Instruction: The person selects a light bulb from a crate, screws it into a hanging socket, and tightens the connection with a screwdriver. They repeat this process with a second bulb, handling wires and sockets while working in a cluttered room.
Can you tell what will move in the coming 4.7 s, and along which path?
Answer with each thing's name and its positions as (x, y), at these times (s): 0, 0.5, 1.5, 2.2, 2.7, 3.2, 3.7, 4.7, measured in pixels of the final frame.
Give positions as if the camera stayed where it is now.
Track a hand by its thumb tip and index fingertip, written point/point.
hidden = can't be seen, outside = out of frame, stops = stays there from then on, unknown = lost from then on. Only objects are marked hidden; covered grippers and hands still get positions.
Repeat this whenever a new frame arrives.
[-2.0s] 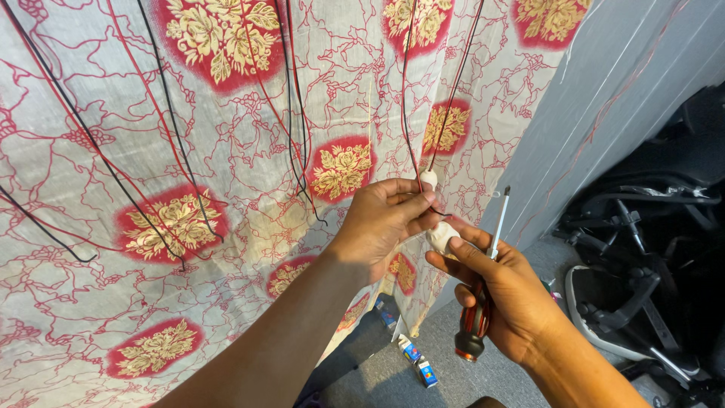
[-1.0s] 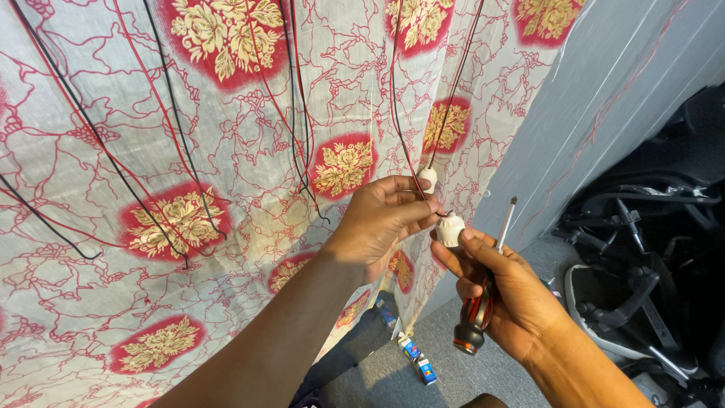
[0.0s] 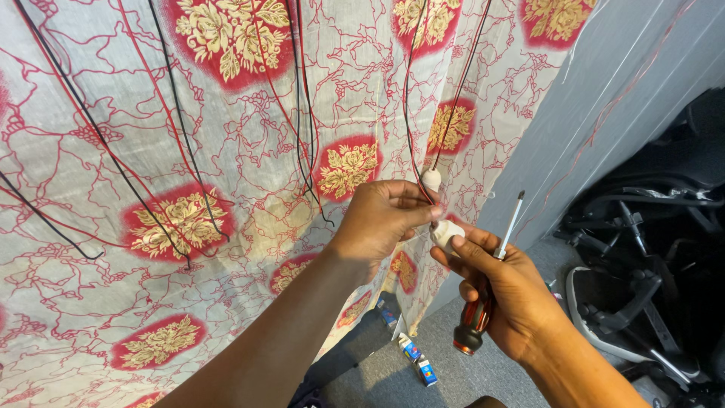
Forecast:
red and black screwdriver: (486, 287) (488, 281) (481, 288) (479, 281) (475, 270) (481, 261) (477, 266) outside
white socket cap: (447, 235) (454, 225) (446, 226) (442, 213) (443, 203) (445, 196) (433, 183) (437, 190)
red and black wire pair: (406, 108) (409, 109) (439, 109) (418, 104) (409, 101) (410, 101) (422, 104) (437, 151)
left hand: (438, 214)/(435, 210) (441, 215)/(441, 216) (436, 207)/(443, 213) (436, 203)/(446, 197) (433, 196)/(440, 188) (434, 191)/(446, 189) (430, 185)/(420, 170) (442, 209)/(446, 212)
right hand: (461, 240)/(453, 233) (466, 234)/(456, 230) (460, 232)/(447, 232) (460, 227)/(448, 230) (454, 222)/(447, 230) (458, 214)/(454, 218) (458, 220)/(454, 226) (515, 406)/(513, 405)

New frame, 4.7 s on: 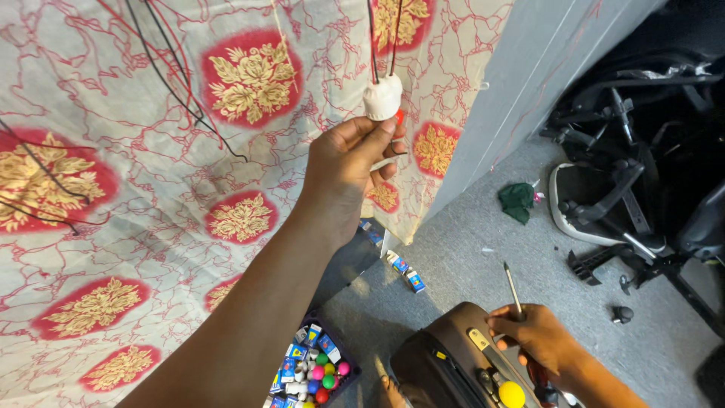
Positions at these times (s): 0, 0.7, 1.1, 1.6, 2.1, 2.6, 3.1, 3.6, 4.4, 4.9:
red and black screwdriver: (530, 346) outside outside outside (559, 359) (460, 315) (439, 282) (455, 237) (475, 194) (462, 202)
white socket cap: (381, 101) (396, 96) (395, 100) (400, 98) (399, 98) (353, 108) (299, 92) (298, 85) (297, 96) (292, 94)
white and brass socket base: hidden outside outside outside (530, 318) (414, 236) (367, 203) (381, 176) (397, 162) (380, 172)
red and black wire pair: (373, 43) (390, 75) (414, 139) (407, 102) (398, 56) (337, 9) outside outside outside outside
left hand: (389, 125)/(396, 130) (409, 120)/(410, 127) (409, 116)/(413, 122) (412, 117)/(418, 122) (415, 124)/(417, 133) (367, 142)/(378, 147) (321, 142)/(344, 152) (331, 126)/(351, 150) (348, 146)/(352, 151) (345, 145)/(348, 148)
right hand: (493, 326)/(492, 324) outside/(525, 403) outside outside (529, 330)/(539, 313) (435, 248)/(431, 215) (395, 197)/(377, 158) (405, 186)/(381, 147) (408, 187)/(400, 145) (392, 200)/(384, 154)

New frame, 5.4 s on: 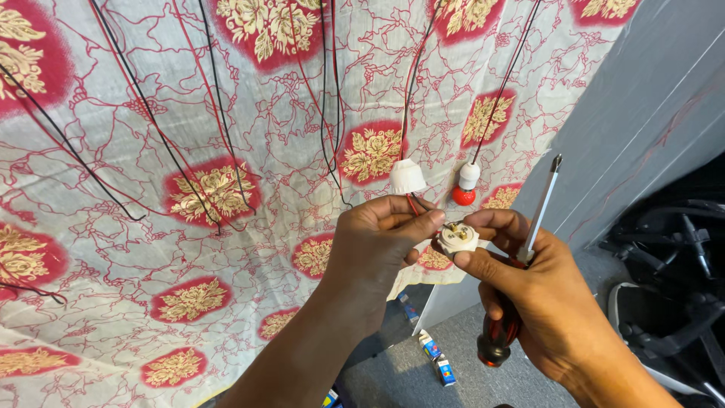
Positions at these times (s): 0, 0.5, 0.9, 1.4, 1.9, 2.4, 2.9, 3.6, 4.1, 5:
red and black screwdriver: (519, 270) (516, 268) (511, 269) (505, 272) (504, 277) (522, 279) (526, 276) (526, 276) (520, 276) (512, 271)
white socket cap: (407, 178) (409, 180) (411, 180) (413, 180) (421, 190) (436, 202) (434, 203) (432, 197) (432, 192) (419, 190)
white and brass socket base: (458, 238) (458, 236) (453, 241) (450, 241) (448, 250) (467, 245) (467, 243) (468, 247) (465, 246) (456, 246)
red and black wire pair: (409, 88) (416, 87) (421, 88) (429, 88) (442, 91) (459, 97) (452, 98) (444, 98) (448, 97) (430, 95)
left hand: (441, 216)/(438, 215) (443, 222)/(439, 226) (443, 223)/(437, 223) (436, 222)/(439, 224) (441, 223)/(443, 233) (428, 225)/(444, 235) (434, 225)/(449, 236) (444, 233)/(450, 235) (449, 235)/(446, 233) (440, 232)/(433, 231)
right hand: (462, 255)/(468, 229) (460, 253)/(462, 230) (453, 255)/(460, 234) (455, 255)/(450, 233) (449, 263)/(451, 242) (465, 254)/(465, 244) (468, 254)/(468, 242) (463, 254)/(466, 241) (457, 258)/(459, 237) (446, 254)/(454, 244)

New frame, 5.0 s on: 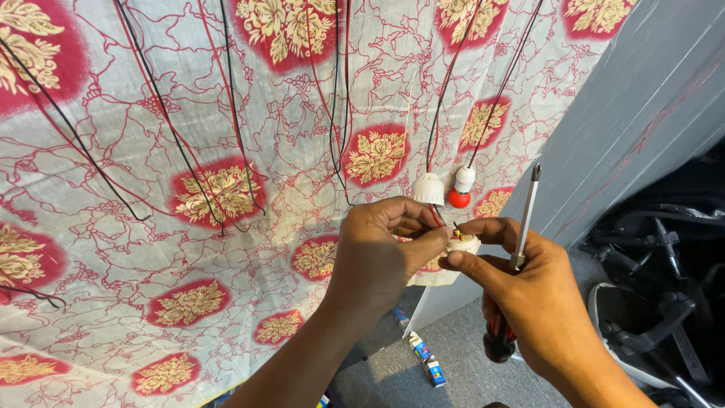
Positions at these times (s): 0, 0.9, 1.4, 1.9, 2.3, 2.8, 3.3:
white socket cap: (427, 189) (435, 199) (436, 205) (442, 207) (449, 207) (455, 193) (453, 194)
white and brass socket base: (462, 245) (464, 245) (466, 248) (470, 250) (468, 249) (473, 246) (478, 247)
red and black wire pair: (441, 96) (448, 102) (451, 102) (463, 102) (481, 102) (463, 98) (468, 95)
left hand: (448, 231)/(441, 230) (456, 240)/(450, 241) (457, 241)/(453, 244) (466, 244)/(460, 245) (459, 247)/(455, 247) (472, 246)/(471, 222) (470, 245)/(463, 232)

